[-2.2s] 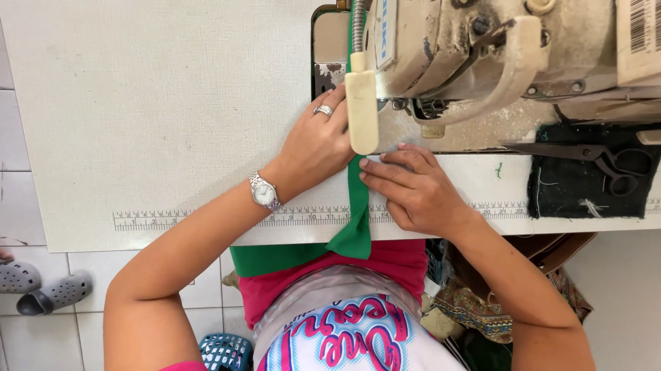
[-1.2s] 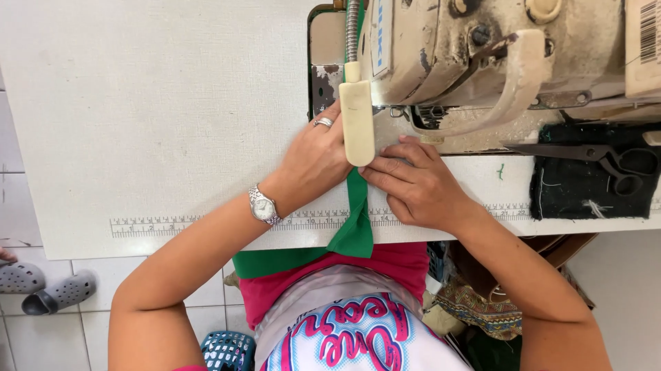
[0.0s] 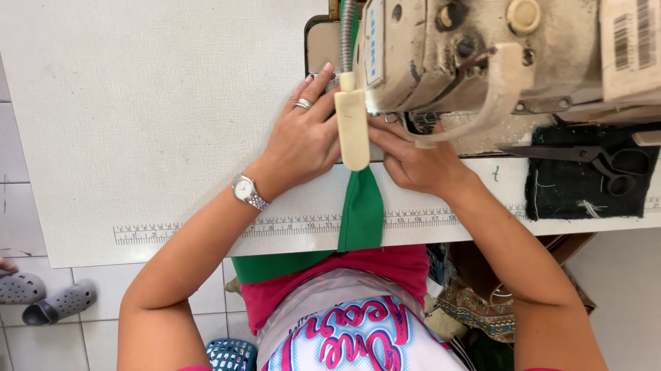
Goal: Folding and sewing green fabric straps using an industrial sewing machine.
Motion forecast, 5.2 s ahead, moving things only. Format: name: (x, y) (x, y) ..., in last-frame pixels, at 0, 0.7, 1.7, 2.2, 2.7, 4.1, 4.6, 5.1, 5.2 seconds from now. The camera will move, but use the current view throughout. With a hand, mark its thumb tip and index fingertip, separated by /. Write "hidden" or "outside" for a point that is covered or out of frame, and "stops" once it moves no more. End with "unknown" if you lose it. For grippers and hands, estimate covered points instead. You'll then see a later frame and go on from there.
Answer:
green fabric strap: (360, 191) (355, 183) (356, 199) (357, 180) (355, 176) (359, 189) (347, 224) (353, 216) (354, 224)
left hand: (354, 130)/(353, 102) (353, 221)/(342, 221) (350, 255)/(351, 240) (360, 252)/(362, 237) (366, 262)/(368, 242) (374, 193)/(337, 172) (358, 274)/(346, 259) (344, 268)/(350, 271) (356, 276)/(356, 276)
right hand: (394, 147)/(360, 127) (391, 186)/(384, 160) (361, 255)/(354, 244) (363, 251)/(361, 244) (381, 223)/(357, 215) (388, 146)/(355, 135) (359, 252)/(353, 250) (373, 252)/(375, 244) (367, 256)/(361, 253)

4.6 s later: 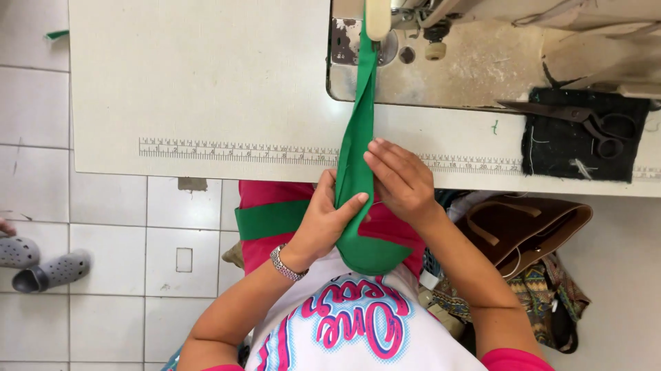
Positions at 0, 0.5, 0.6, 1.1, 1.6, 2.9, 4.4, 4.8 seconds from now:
green fabric strap: (357, 139) (363, 137) (364, 137) (367, 116) (366, 105) (366, 124) (369, 112) (357, 136)
left hand: (363, 194)/(352, 183) (350, 186)/(355, 192) (361, 191)/(361, 193) (360, 186)/(353, 190) (357, 189)/(368, 175) (379, 92)/(383, 68) (376, 142)/(354, 120) (358, 166)/(345, 146)
right hand: (366, 163)/(362, 155) (379, 164)/(382, 150) (373, 167)/(368, 158) (366, 175)/(360, 169) (365, 172)/(363, 169) (391, 146)/(367, 141) (391, 90)/(372, 67) (375, 146)/(370, 128)

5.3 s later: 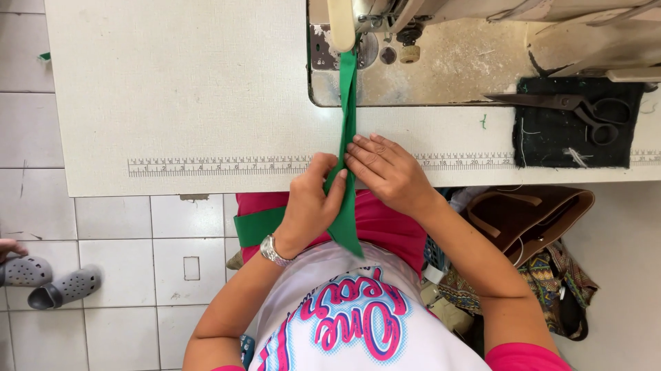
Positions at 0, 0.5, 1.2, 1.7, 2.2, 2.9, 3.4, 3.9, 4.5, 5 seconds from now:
green fabric strap: (348, 129) (349, 101) (347, 97) (349, 112) (349, 112) (350, 118) (355, 111) (351, 111) (346, 116) (351, 96)
left hand: (342, 173)/(337, 167) (351, 172)/(353, 158) (358, 187)/(357, 160) (350, 85)/(355, 70) (345, 70)/(349, 54) (358, 86)/(358, 64) (353, 69)/(355, 51) (352, 141)/(342, 128) (341, 174)/(338, 157) (356, 167)/(354, 163)
right hand: (352, 165)/(342, 157) (351, 163)/(351, 162) (371, 144)/(345, 131) (374, 136)/(353, 134) (377, 116)/(351, 109) (379, 108)/(354, 105) (375, 84)/(356, 73) (370, 92)/(356, 59) (348, 163)/(340, 157) (356, 167)/(354, 167)

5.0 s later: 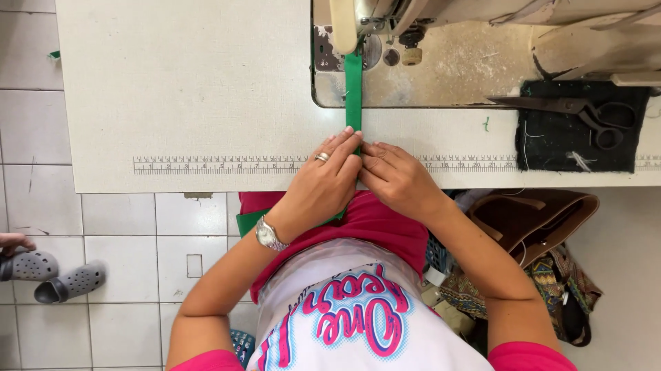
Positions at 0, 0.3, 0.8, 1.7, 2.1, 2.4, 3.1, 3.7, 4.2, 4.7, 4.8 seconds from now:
green fabric strap: (353, 98) (355, 97) (354, 101) (351, 106) (349, 113) (348, 111) (351, 95) (350, 95) (348, 81) (350, 86) (351, 86)
left hand: (358, 168)/(356, 164) (360, 172)/(362, 161) (360, 189)/(365, 164) (356, 78)/(360, 69) (352, 74)/(356, 72) (357, 73)/(353, 68) (348, 132)/(339, 127) (354, 145)/(341, 119) (344, 149)/(342, 145) (354, 146)/(357, 144) (354, 146)/(357, 143)
right hand: (357, 168)/(356, 168) (360, 172)/(360, 173) (380, 149)/(354, 139) (379, 123)/(353, 115) (379, 115)/(352, 106) (380, 102)/(353, 96) (370, 108)/(358, 77) (357, 137)/(350, 129) (352, 150)/(348, 147) (353, 169)/(352, 162) (355, 170)/(351, 163)

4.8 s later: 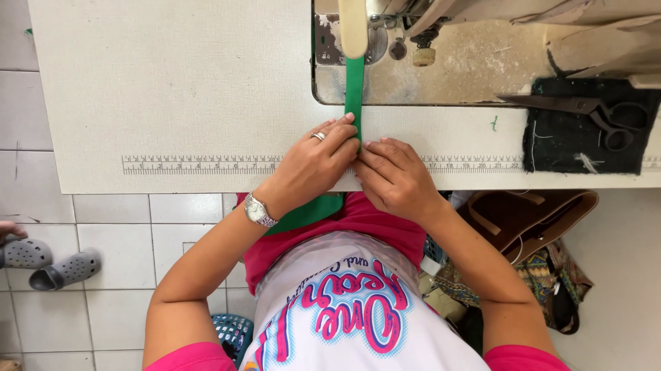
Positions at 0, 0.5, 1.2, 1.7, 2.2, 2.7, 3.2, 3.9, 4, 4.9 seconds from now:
green fabric strap: (354, 82) (355, 90) (355, 109) (356, 108) outside outside outside (407, 2) outside outside
left hand: (356, 147)/(359, 143) (349, 154)/(360, 143) (353, 92)/(359, 79) (368, 84)/(368, 60) (366, 76)/(363, 57) (360, 87)/(363, 79) (353, 71)/(360, 63) (386, 98)/(388, 100) (378, 95)/(373, 96) (351, 77)/(353, 76)
right hand: (357, 172)/(353, 164) (372, 172)/(360, 164) (375, 153)/(355, 148) (375, 141)/(357, 141) (383, 131)/(358, 126) (385, 129)/(359, 122) (385, 108)/(355, 101) (406, 132)/(383, 116) (401, 122)/(375, 113) (391, 98)/(365, 93)

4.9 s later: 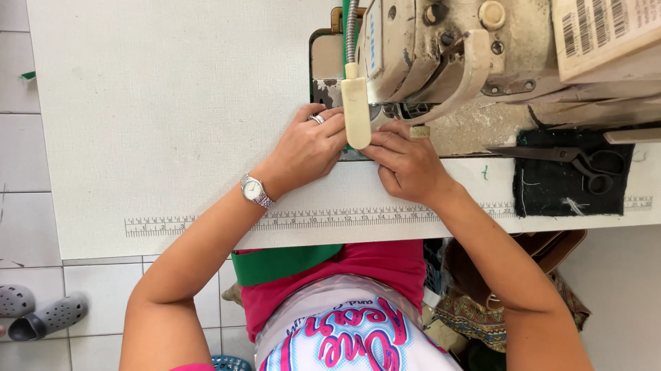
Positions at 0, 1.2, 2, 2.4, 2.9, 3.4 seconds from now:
green fabric strap: (348, 46) (353, 39) (346, 41) (342, 43) (339, 69) (339, 69)
green fabric strap: (285, 263) (285, 263) (285, 263) (285, 263) (291, 269) (309, 286)
left hand: (346, 137)/(348, 135) (344, 151)/(351, 143) (336, 133)/(350, 102) (344, 125)/(353, 98) (305, 293)/(292, 258) (319, 313)/(312, 298)
right hand: (385, 156)/(360, 152) (390, 145)/(364, 137) (395, 138)/(373, 119) (401, 130)/(389, 109) (334, 322)/(317, 301) (335, 294)/(327, 292)

